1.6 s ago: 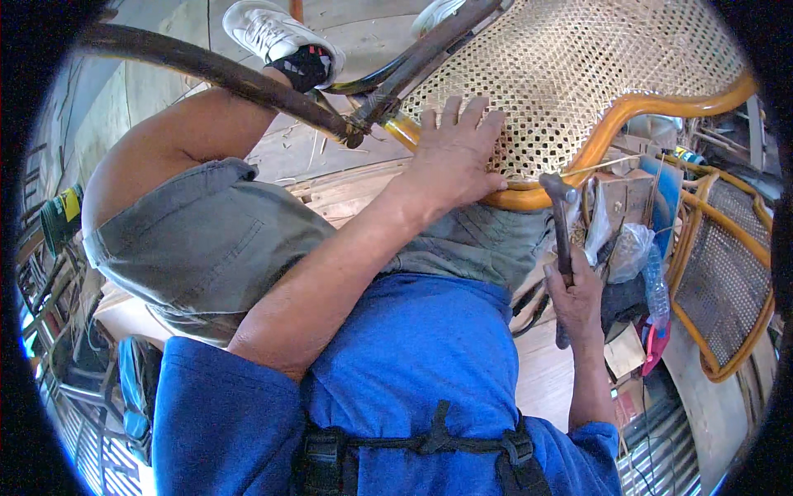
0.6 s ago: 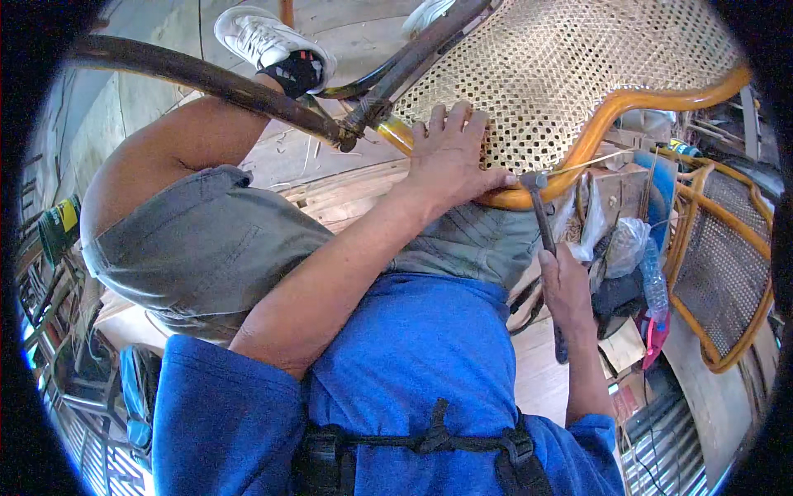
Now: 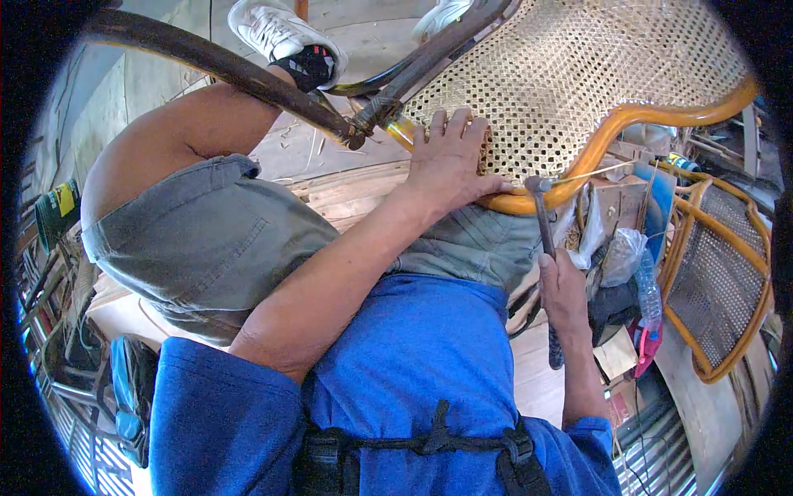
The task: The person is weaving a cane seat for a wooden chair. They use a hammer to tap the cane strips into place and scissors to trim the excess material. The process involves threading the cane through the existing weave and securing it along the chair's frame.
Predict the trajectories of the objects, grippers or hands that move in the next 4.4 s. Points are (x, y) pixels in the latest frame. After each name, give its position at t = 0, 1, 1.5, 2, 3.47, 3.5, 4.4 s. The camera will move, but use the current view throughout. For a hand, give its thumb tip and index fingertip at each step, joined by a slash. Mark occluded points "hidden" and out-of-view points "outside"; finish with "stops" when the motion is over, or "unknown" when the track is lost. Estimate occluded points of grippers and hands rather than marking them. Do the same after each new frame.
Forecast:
dark metal hammer: (549, 255) (543, 254) (542, 250) (536, 247) (534, 248) (536, 249) (533, 241)
left hand: (502, 182)/(480, 121) (491, 183)/(469, 118) (477, 178)/(465, 119) (470, 170)/(462, 119) (413, 113)/(443, 121) (413, 113)/(443, 122) (416, 119)/(441, 129)
right hand: (543, 256)/(546, 262) (538, 256)/(543, 266) (536, 253)/(540, 267) (530, 252)/(540, 258) (532, 250)/(539, 259) (531, 249)/(539, 258) (528, 243)/(534, 257)

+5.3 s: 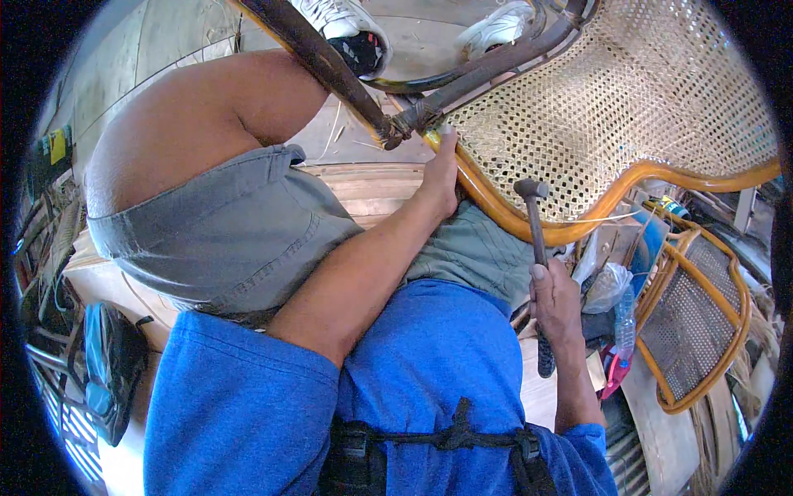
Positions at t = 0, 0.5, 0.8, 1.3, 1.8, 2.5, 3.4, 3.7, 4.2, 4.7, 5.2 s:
dark metal hammer: (540, 263) (535, 269) (529, 262) (538, 256) (534, 247) (526, 243) (523, 242) (527, 228) (524, 229) (515, 241) (519, 224)
left hand: (448, 128)/(467, 144) (448, 131)/(468, 146) (450, 130)/(468, 145) (449, 130)/(467, 148) (449, 127)/(469, 145) (449, 129)/(465, 149) (457, 127)/(469, 144) (465, 131)/(468, 140) (449, 123)/(468, 133) (450, 127)/(466, 145) (453, 128)/(464, 149)
right hand: (535, 267)/(536, 279) (529, 268)/(533, 278) (528, 260)/(533, 266) (534, 256)/(535, 265) (528, 248)/(529, 263) (522, 243)/(523, 255) (516, 242)/(521, 248) (518, 229)/(521, 241) (514, 235)/(518, 241) (509, 238)/(517, 242) (510, 222)/(519, 233)

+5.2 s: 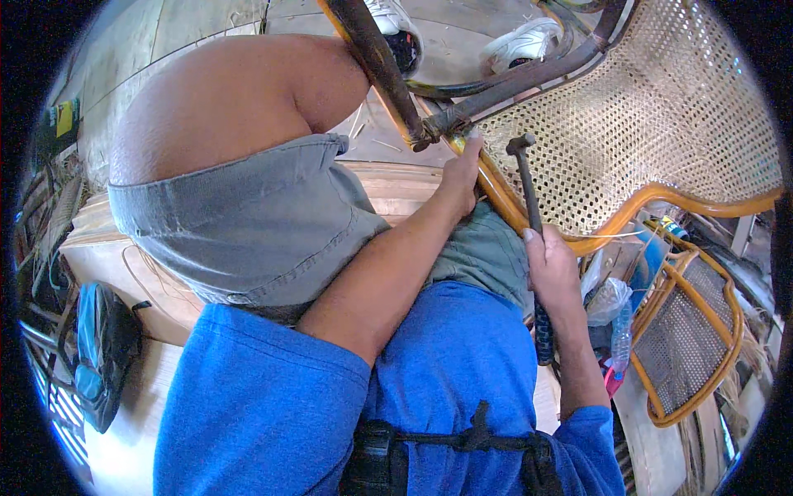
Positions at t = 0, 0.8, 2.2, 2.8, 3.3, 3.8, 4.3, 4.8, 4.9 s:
dark metal hammer: (537, 234) (532, 226) (516, 216) (521, 221) (594, 295) (505, 309) (505, 298) stops
wooden chair with woven cane seat: (621, 130) (621, 129) (617, 126) (616, 128) (623, 142) (620, 147) (615, 156) (607, 158) (607, 158)
left hand: (475, 136)/(482, 157) (476, 136)/(485, 154) (458, 128)/(480, 140) (456, 130)/(478, 144) (469, 134)/(476, 152) (482, 153)/(485, 158) (482, 151)/(480, 166) (485, 182)/(454, 185) (490, 179)/(460, 180)
right hand: (529, 232)/(535, 243) (527, 224)/(529, 237) (509, 195)/(519, 205) (512, 203)/(522, 218) (573, 299)/(569, 294) (494, 319)/(502, 318) (568, 286)/(572, 281) stops

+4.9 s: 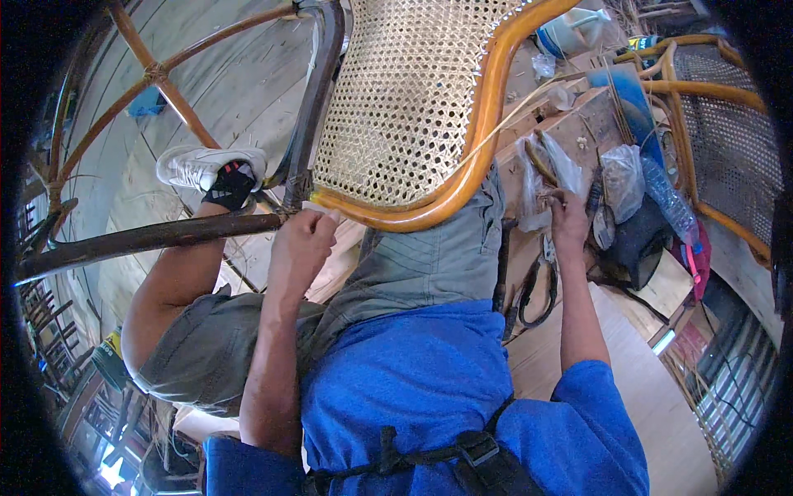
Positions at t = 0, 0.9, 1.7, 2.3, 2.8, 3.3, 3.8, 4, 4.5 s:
black-handled scissors: (540, 277) (540, 277) (539, 278) (513, 287) (510, 284) (511, 283) (518, 283) (514, 292) (514, 292)
thin cane strip: (498, 128) (498, 128) (498, 128) (498, 128) (498, 128) (498, 128) (498, 128) (498, 128) (517, 92)
small cane peg: (551, 198) (517, 248) (499, 246) (503, 246) (503, 246) (505, 241) (507, 251) (533, 233) (516, 155)
left hand: (335, 213)/(328, 229) (514, 260)/(511, 242) (495, 237)/(496, 246) (501, 244)/(501, 251) (502, 246)/(499, 252) (504, 242)/(504, 249) (507, 252)/(507, 253) (517, 237)/(514, 235) (490, 146)/(479, 138)
right hand: (555, 200)/(556, 191) (520, 238)/(516, 239) (532, 276)/(558, 262) (504, 276)/(504, 276) (496, 274)/(500, 267) (500, 269)/(499, 267) (522, 263)/(531, 253) (533, 238)/(531, 224) (537, 168)/(532, 160)

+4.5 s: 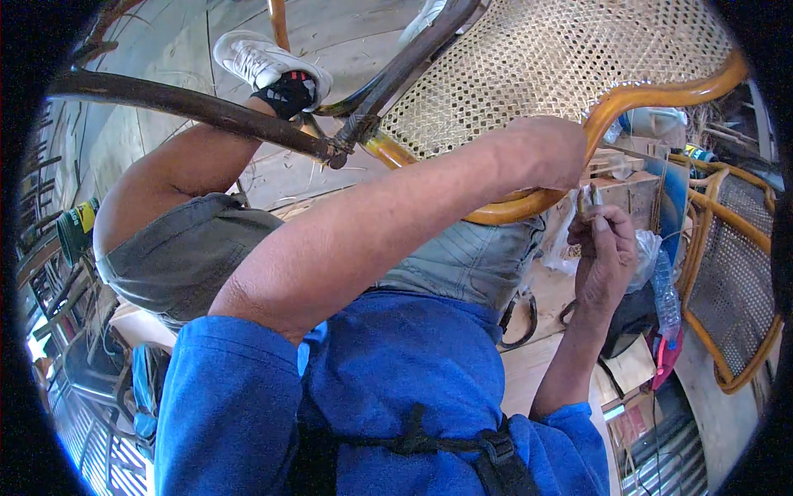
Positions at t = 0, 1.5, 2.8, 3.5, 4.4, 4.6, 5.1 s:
thin cane strip: (607, 148) (591, 124) (623, 161) (627, 171) (621, 156) (614, 165) (599, 163)
small cane peg: (587, 198) (545, 169) hidden hidden hidden hidden hidden
left hand: (568, 179)/(558, 168) (553, 164)/(552, 157) (579, 163)/(574, 161) (591, 169)/(590, 166) (583, 166)/(581, 161) (582, 171)/(582, 167) (570, 177)/(576, 168)
right hand: (599, 218)/(598, 209) (547, 185)/(542, 178) (546, 191)/(542, 178) (549, 198)/(543, 184) (552, 200)/(545, 187) (551, 196)/(544, 185) (534, 291)/(538, 292)

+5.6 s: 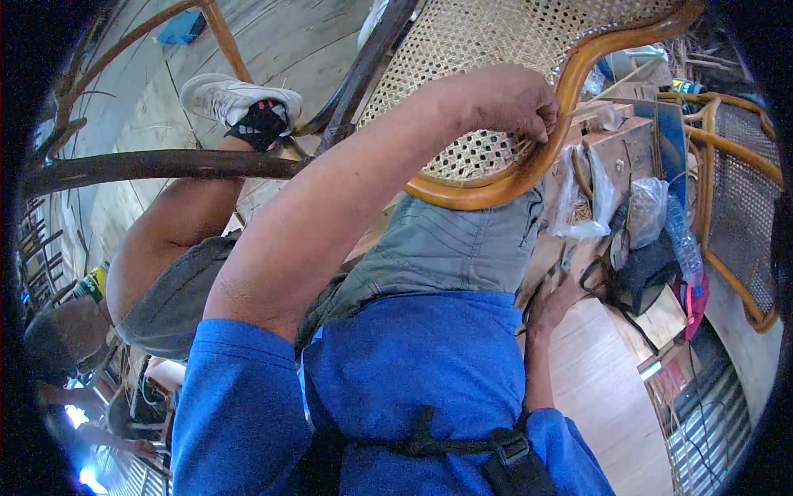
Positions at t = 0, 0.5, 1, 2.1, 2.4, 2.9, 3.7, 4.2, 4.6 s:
dark metal hammer: (540, 295) (557, 275) (576, 246) (567, 243) (573, 244) (566, 238) (530, 266) stops
thin cane strip: (582, 105) (582, 100) (584, 93) (582, 97) (585, 97) (582, 94) (555, 117) (555, 117) (570, 113)
left hand: (541, 140)/(541, 131) (543, 142)/(542, 132) (543, 143)/(542, 134) (546, 144)/(543, 132) (546, 144)/(544, 134) (545, 144)/(541, 134) (519, 121)/(512, 116) (514, 118)/(510, 115) (553, 138)/(550, 126)
right hand: (550, 278)/(562, 272) (565, 259)/(564, 255) (563, 266)/(575, 252) (554, 261)/(558, 257) (561, 253)/(571, 244) (554, 249)/(566, 250) (590, 213)/(594, 208) (581, 211)/(587, 204) (597, 199)/(596, 194)

